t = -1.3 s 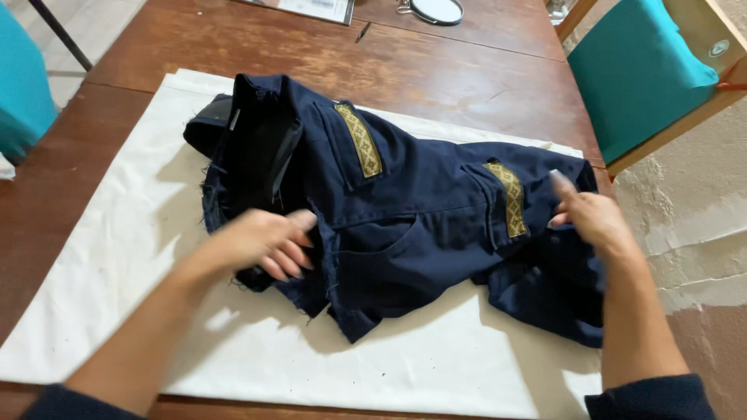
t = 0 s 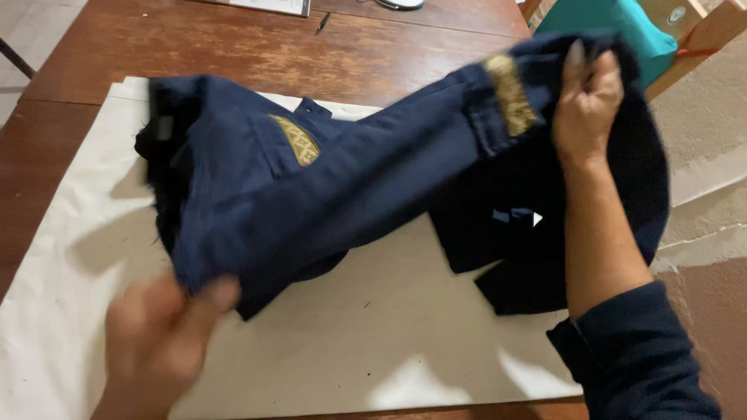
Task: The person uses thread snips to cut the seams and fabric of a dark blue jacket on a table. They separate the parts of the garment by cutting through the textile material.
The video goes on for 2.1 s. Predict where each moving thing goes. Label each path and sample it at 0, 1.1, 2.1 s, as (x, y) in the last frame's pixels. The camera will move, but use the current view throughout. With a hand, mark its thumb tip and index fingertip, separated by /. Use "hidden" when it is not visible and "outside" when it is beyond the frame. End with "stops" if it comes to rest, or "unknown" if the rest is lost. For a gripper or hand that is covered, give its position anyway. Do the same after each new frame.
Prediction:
dark blue jacket with gold trim: (373, 175) (369, 219) (367, 233)
left hand: (248, 265)/(250, 273) (367, 333)/(365, 310) (338, 319)/(357, 311)
right hand: (558, 69)/(561, 93) (434, 266)/(428, 270) (426, 267)/(428, 253)

